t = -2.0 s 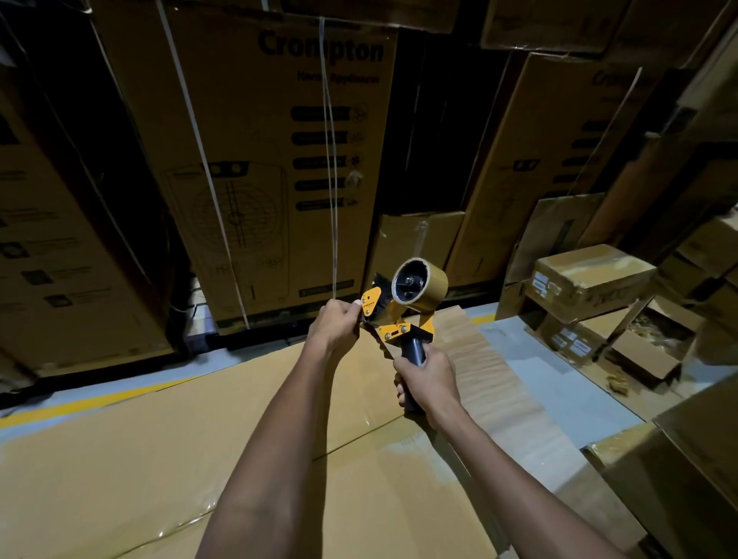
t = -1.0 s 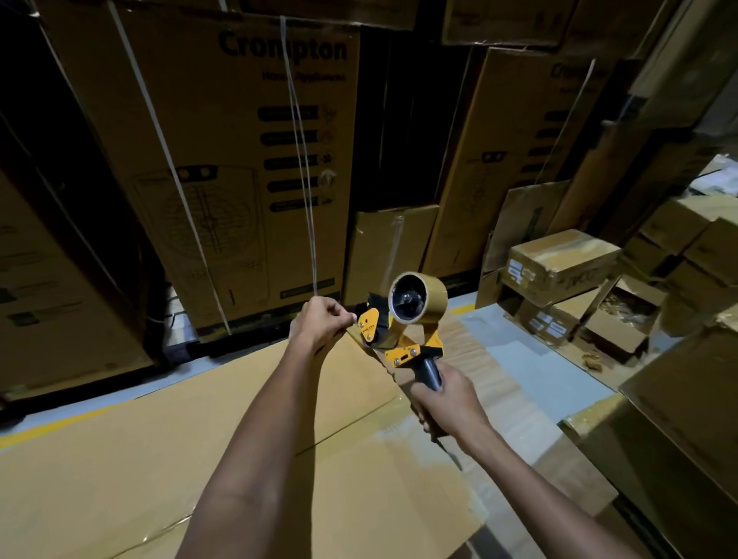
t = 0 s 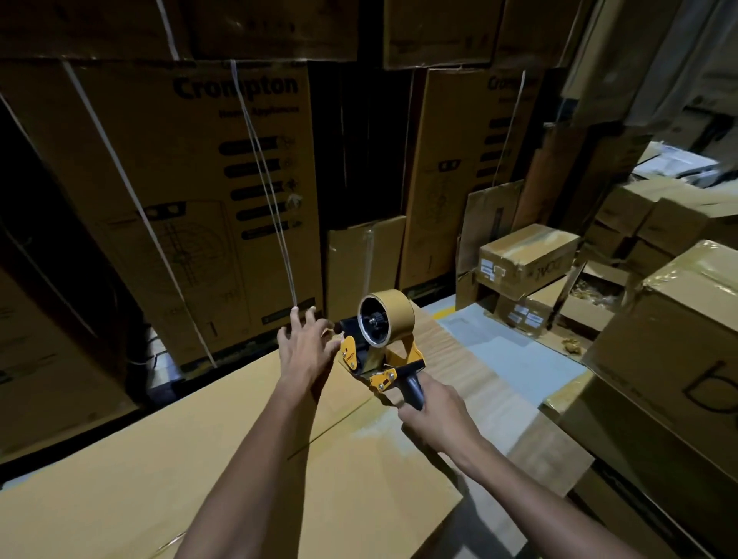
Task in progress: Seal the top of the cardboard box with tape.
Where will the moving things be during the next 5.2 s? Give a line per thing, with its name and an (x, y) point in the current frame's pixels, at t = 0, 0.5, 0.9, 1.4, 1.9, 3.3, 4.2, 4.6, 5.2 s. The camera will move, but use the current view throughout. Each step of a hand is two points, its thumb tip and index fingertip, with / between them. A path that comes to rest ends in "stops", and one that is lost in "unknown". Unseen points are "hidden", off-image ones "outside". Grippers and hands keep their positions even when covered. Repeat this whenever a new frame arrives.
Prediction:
large plain cardboard box: (225, 473) (207, 504) (208, 509) (203, 517) (226, 548) outside outside outside outside
yellow and black tape dispenser: (386, 357) (414, 381) (412, 383) (431, 411) (460, 437) (516, 487) (563, 556) outside outside
left hand: (340, 337)/(333, 328) (348, 347)/(341, 341) (361, 374)/(360, 379) (371, 378)/(370, 373) (387, 394)/(377, 384) (430, 454)/(427, 464) (462, 475)/(441, 448) (455, 469)/(438, 445) (456, 483)/(449, 469)
right hand: (403, 404)/(410, 395) (432, 438)/(438, 427) (431, 437)/(436, 427) (453, 475)/(461, 464) (481, 505)/(487, 493) outside outside outside outside

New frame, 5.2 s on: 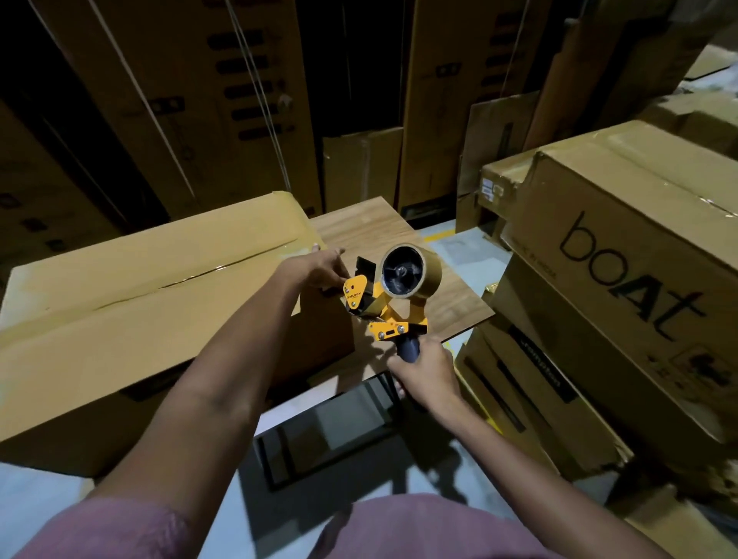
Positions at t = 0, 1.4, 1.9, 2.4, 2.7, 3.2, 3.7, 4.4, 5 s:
large plain cardboard box: (167, 317) (164, 302) (158, 306) (162, 309) (161, 308) (174, 301) (194, 295) (177, 294) (175, 300)
yellow and black tape dispenser: (394, 311) (387, 309) (385, 320) (404, 329) (412, 321) (408, 289) (410, 289) (398, 265) (398, 265)
left hand: (343, 285)/(345, 283) (351, 297)/(347, 283) (339, 294)/(345, 296) (360, 305)/(364, 301) (359, 295)/(364, 258) (336, 258)/(320, 226) (326, 268)/(311, 234) (317, 249)/(308, 235) (314, 255)/(289, 211)
right hand: (394, 361)/(402, 360) (389, 360)/(403, 354) (390, 369)/(403, 368) (389, 368)/(390, 378) (387, 359)/(389, 359) (386, 308)/(394, 318) (372, 303)/(394, 309) (325, 246)/(320, 249) (312, 229)/(309, 245)

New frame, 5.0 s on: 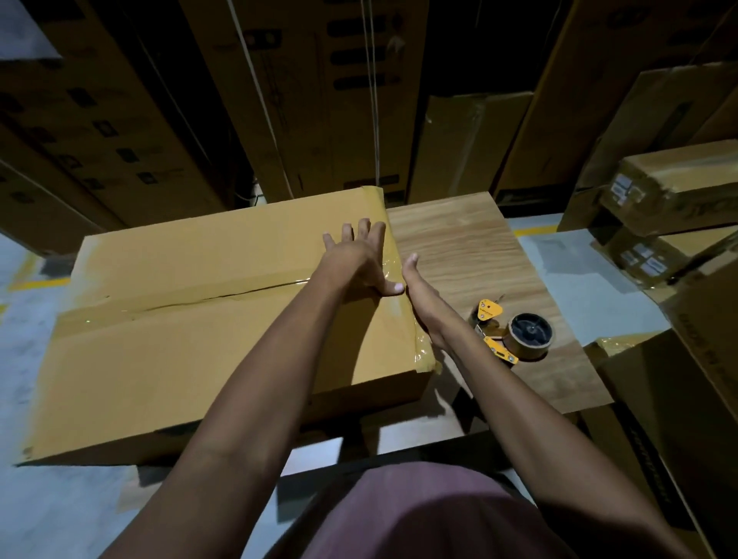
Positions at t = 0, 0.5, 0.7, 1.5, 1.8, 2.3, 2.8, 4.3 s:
large plain cardboard box: (231, 317) (238, 301) (242, 303) (246, 299) (243, 302) (236, 308) (233, 313) (224, 318)
left hand: (399, 291)/(379, 221) (395, 293)/(375, 213) (392, 293)/(373, 213) (390, 296)/(372, 212) (392, 297)/(365, 217) (392, 298)/(368, 216) (393, 295)/(374, 214) (370, 255)/(357, 228)
right hand: (405, 258)/(394, 263) (401, 246)/(397, 239) (391, 220)/(388, 219) (377, 159)/(369, 176) (372, 207)/(378, 192) (373, 202)/(378, 193) (370, 181)/(370, 193) (397, 269)/(395, 286)

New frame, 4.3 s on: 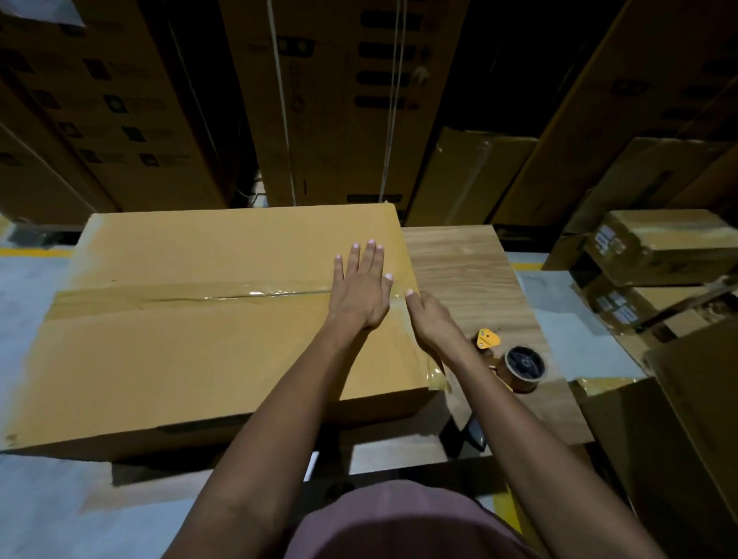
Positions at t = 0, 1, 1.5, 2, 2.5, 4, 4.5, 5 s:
large plain cardboard box: (231, 317) (230, 322) (233, 323) (240, 327) (236, 326) (269, 288) (342, 278) (311, 270)
left hand: (387, 272)/(376, 244) (384, 276)/(373, 250) (380, 310)/(368, 282) (381, 342)/(364, 309) (370, 348)/(359, 311) (255, 362)/(254, 339) (233, 309)/(208, 304) (257, 357)/(213, 362)
right hand: (409, 289)/(403, 305) (433, 368)/(436, 339) (423, 392)/(432, 346) (433, 341)/(425, 326) (397, 281)/(417, 273) (274, 384)/(293, 345) (411, 332)/(441, 309) (389, 305)/(414, 283)

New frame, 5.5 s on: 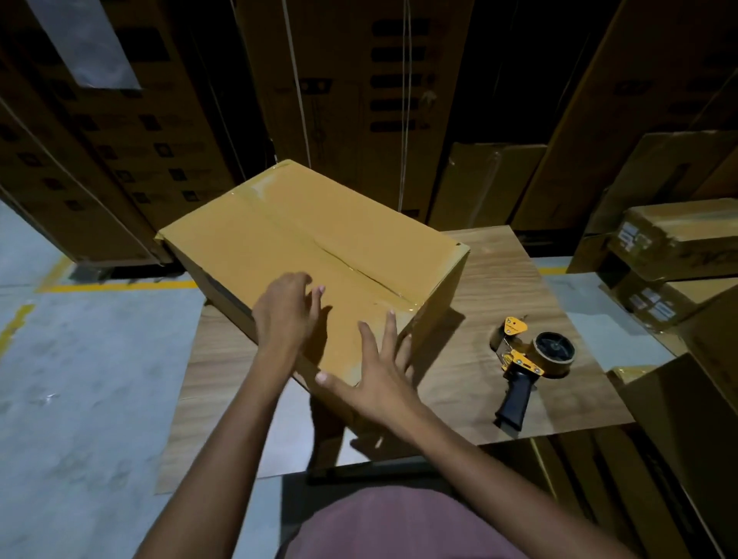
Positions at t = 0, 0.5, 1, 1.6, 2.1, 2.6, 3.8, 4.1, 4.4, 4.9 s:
large plain cardboard box: (317, 271) (289, 284) (262, 350) (301, 308) stops
yellow and black tape dispenser: (527, 360) (527, 360) (529, 351) (512, 351) (481, 294) (483, 272) (419, 204) (412, 207) stops
left hand: (320, 285)/(306, 286) (354, 317)/(323, 294) (388, 345)/(350, 334) (444, 324)/(449, 329) (419, 229)/(429, 279) (408, 255)/(414, 268) (371, 192)/(373, 194) (369, 200)/(370, 200) (371, 202)/(372, 197) (366, 203)/(361, 206)
right hand: (320, 372)/(362, 319) (407, 377)/(397, 320) (507, 344)/(501, 352) (502, 364)/(507, 364) (473, 352)/(478, 338) (476, 323)/(480, 308) (417, 237)/(423, 229) (408, 234)/(413, 227) stops

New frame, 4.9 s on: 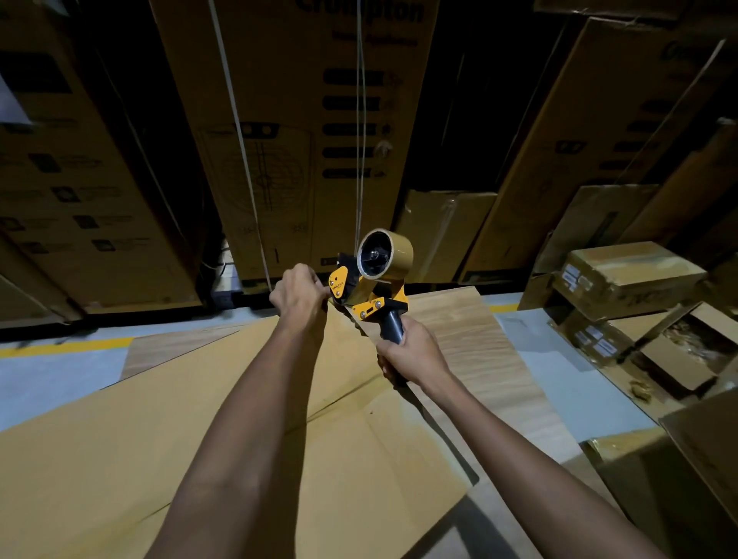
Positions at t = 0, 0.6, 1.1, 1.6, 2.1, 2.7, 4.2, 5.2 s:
large plain cardboard box: (242, 449) (230, 450) (224, 464) (220, 461) (237, 458) (217, 477) outside outside
yellow and black tape dispenser: (375, 294) (387, 308) (397, 324) (405, 327) (422, 350) (446, 378) (510, 462) (551, 499)
left hand: (326, 287)/(319, 291) (341, 302)/(323, 273) (343, 300)/(332, 299) (358, 317)/(338, 300) (364, 328)/(353, 327) (380, 341)/(354, 346) (419, 396)/(397, 397) (453, 446)/(426, 434)
right hand: (382, 340)/(386, 333) (395, 357)/(400, 349) (409, 378)/(420, 371) (413, 377)/(420, 372) (435, 409)/(444, 395) (459, 452)/(464, 435) (525, 545)/(538, 526) outside

